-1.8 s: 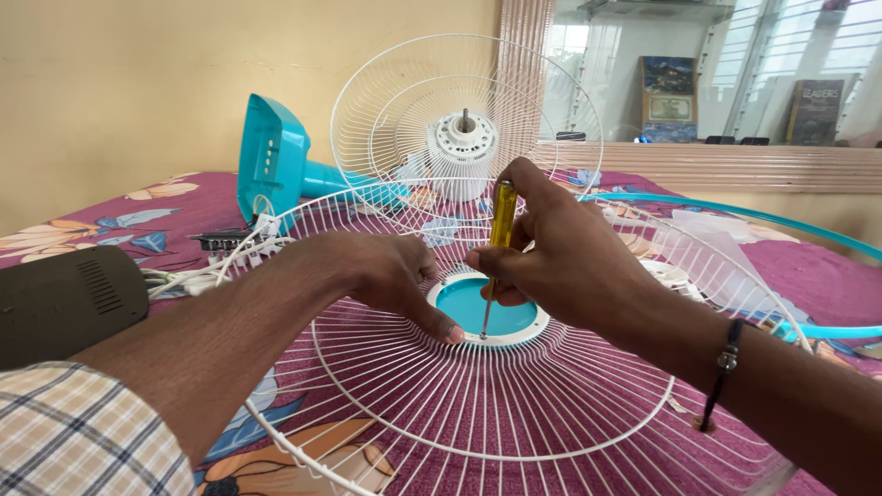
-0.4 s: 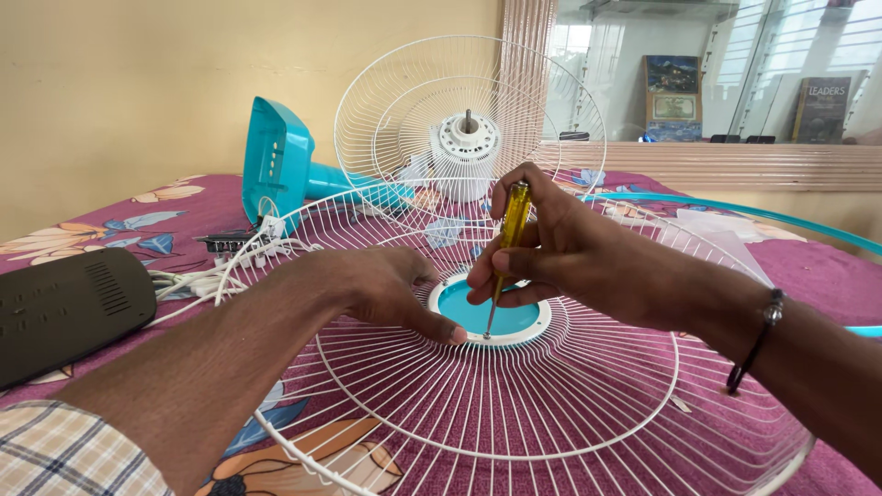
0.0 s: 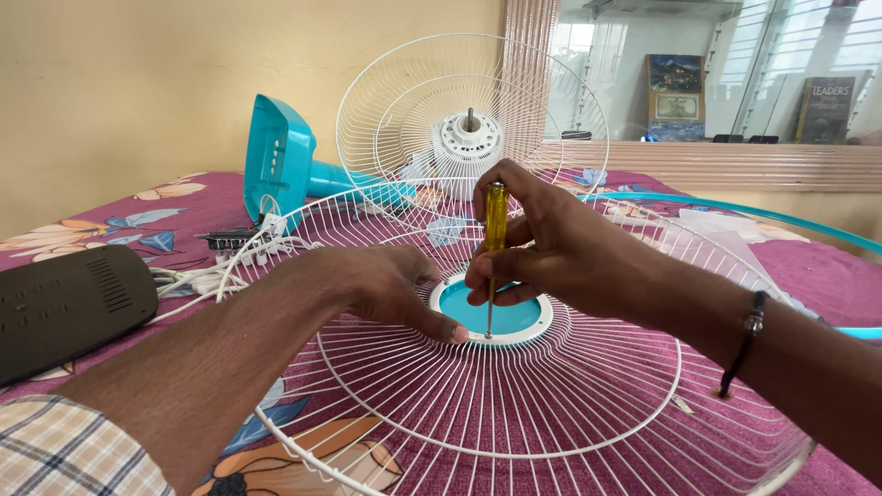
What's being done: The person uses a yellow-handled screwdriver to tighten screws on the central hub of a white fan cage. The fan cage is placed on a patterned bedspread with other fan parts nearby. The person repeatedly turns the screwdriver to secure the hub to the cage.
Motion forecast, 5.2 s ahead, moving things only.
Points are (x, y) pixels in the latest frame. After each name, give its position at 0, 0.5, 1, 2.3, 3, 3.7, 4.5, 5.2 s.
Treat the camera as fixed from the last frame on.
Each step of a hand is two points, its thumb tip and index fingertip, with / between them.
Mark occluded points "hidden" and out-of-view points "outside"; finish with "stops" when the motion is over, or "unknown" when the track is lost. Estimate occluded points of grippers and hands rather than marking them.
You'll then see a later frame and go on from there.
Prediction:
yellow-handled screwdriver: (493, 245) (493, 245) (546, 244) (530, 249) (492, 252) (506, 258) (528, 244) (517, 249)
left hand: (464, 343)/(434, 326) (461, 344)/(433, 334) (467, 345)/(436, 311) (472, 354)/(470, 311) (483, 360)/(454, 345) (477, 357)/(452, 341) (490, 351)/(451, 329) (485, 353)/(454, 335)
right hand: (477, 252)/(473, 212) (469, 258)/(479, 211) (532, 226)/(543, 212) (511, 247)/(525, 197) (468, 264)/(478, 217) (473, 268)/(504, 224) (525, 244)/(519, 178) (510, 251)/(504, 210)

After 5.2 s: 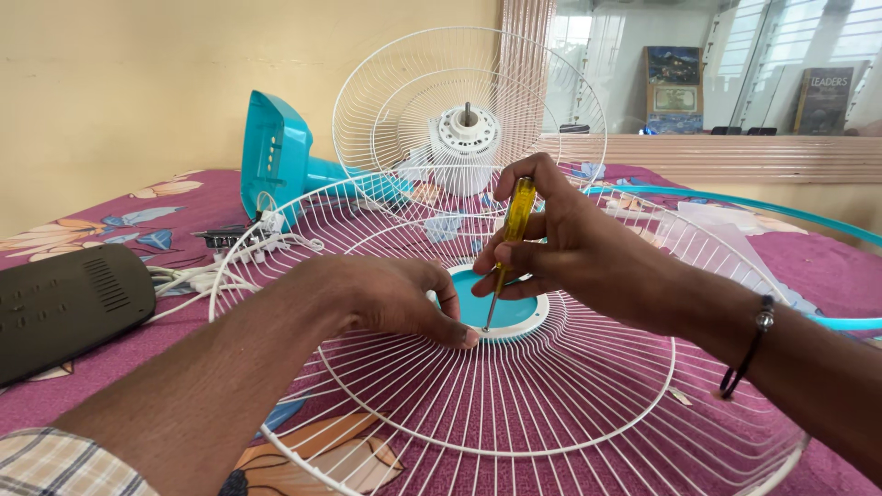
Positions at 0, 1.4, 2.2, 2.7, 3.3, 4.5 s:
right hand: (503, 243)/(496, 201) (486, 248)/(487, 178) (485, 248)/(505, 211) (476, 247)/(488, 209) (468, 235)/(447, 193) (471, 249)/(478, 205)

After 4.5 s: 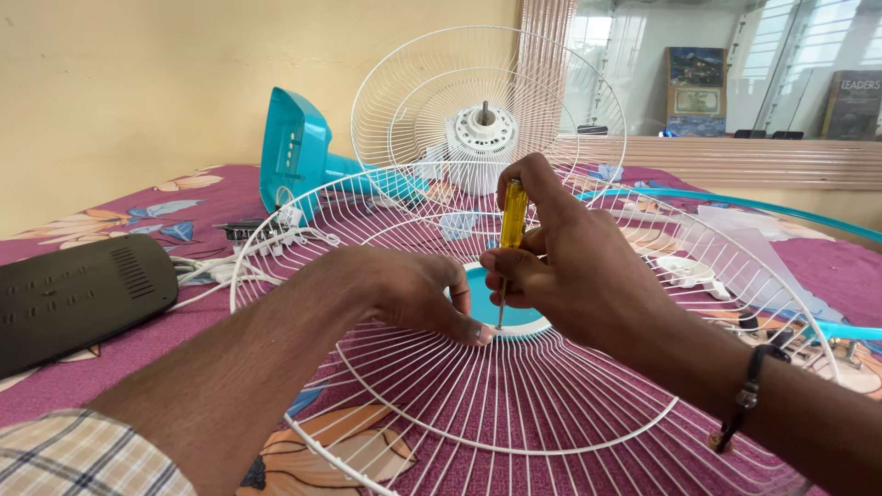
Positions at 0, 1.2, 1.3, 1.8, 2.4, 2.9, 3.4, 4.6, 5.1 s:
yellow-handled screwdriver: (510, 242) (647, 257) (643, 267) (667, 188) (617, 183) (610, 198) (604, 208) (589, 205) (574, 212)
white wire fan cage with teal hub: (498, 299) (506, 297) (509, 298) (503, 308) (506, 283) (503, 288) stops
left hand: (491, 342)/(452, 322) (483, 342)/(459, 318) (478, 340)/(455, 317) (489, 283)/(487, 235) (498, 240)/(497, 229) (497, 248)/(496, 245) (489, 251)/(496, 241) (553, 304)/(520, 257) (551, 304)/(518, 259)
right hand: (487, 245)/(495, 202) (630, 243)/(640, 231) (634, 250)/(642, 251) (655, 167)/(667, 164) (607, 181)/(624, 155) (598, 196)/(619, 174) (594, 206)/(609, 182) (575, 213)/(596, 177) (554, 221)/(576, 174)

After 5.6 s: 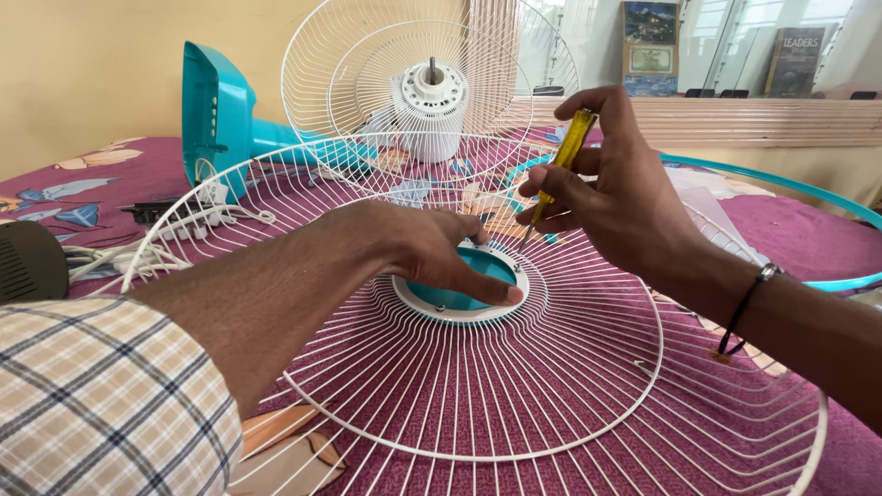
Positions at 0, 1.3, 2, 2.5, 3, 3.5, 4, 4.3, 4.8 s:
yellow-handled screwdriver: (560, 168) (554, 178) (553, 177) (547, 178) (546, 184) (582, 157) (561, 180) (559, 180) (532, 184)
right hand: (544, 168)/(564, 121) (538, 177)/(552, 127) (539, 179)/(551, 128) (535, 176)/(545, 133) (518, 188)/(568, 173) (584, 157)/(596, 126) (564, 176)/(564, 141) (561, 178)/(558, 131) (515, 190)/(533, 138)

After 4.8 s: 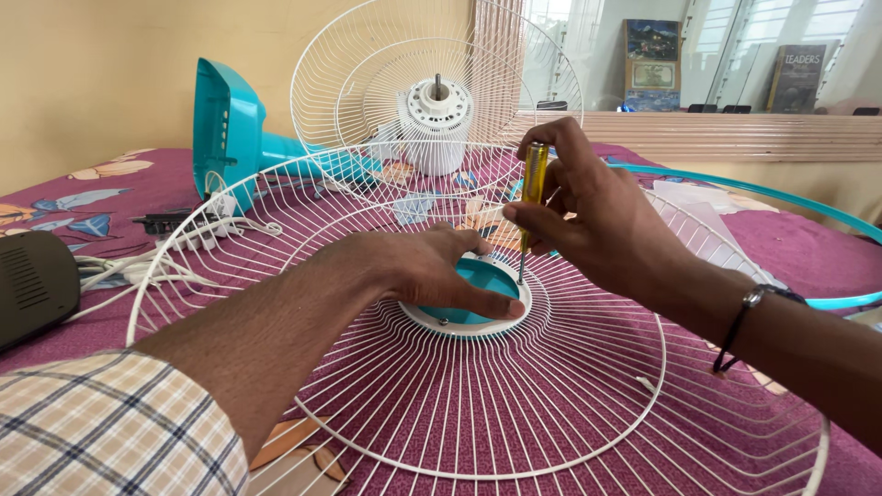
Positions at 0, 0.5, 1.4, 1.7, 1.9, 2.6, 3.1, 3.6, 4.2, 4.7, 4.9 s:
yellow-handled screwdriver: (531, 201) (587, 169) (562, 201) (555, 200) (544, 201) (568, 196) (561, 201) (554, 204) (588, 164) (568, 201) (567, 201)
right hand: (514, 208)/(531, 157) (572, 160)/(603, 130) (558, 198)/(560, 146) (546, 203)/(550, 147) (523, 202)/(553, 167) (562, 195)/(570, 136) (552, 203)/(560, 148) (526, 203)/(575, 183) (571, 163)/(600, 135) (563, 195)/(567, 150) (565, 198)/(566, 151)

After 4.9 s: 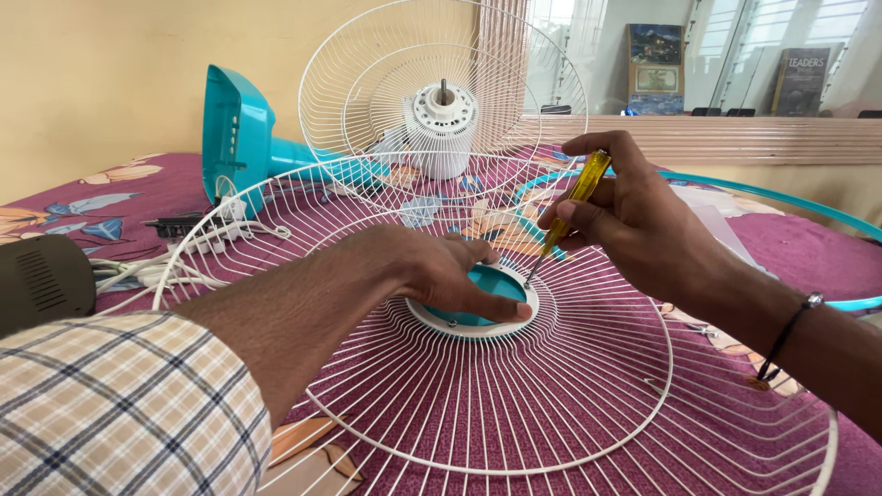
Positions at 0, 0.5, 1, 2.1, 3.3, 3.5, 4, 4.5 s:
yellow-handled screwdriver: (572, 207) (551, 204) (552, 205) (567, 203) (561, 206) (559, 204) (535, 203) (534, 205)
right hand: (569, 203)/(570, 157) (536, 200)/(544, 161) (524, 198)/(569, 192) (562, 206)/(560, 161) (550, 215)/(556, 165) (545, 207)/(562, 178) (522, 202)/(517, 153) (504, 209)/(542, 174)

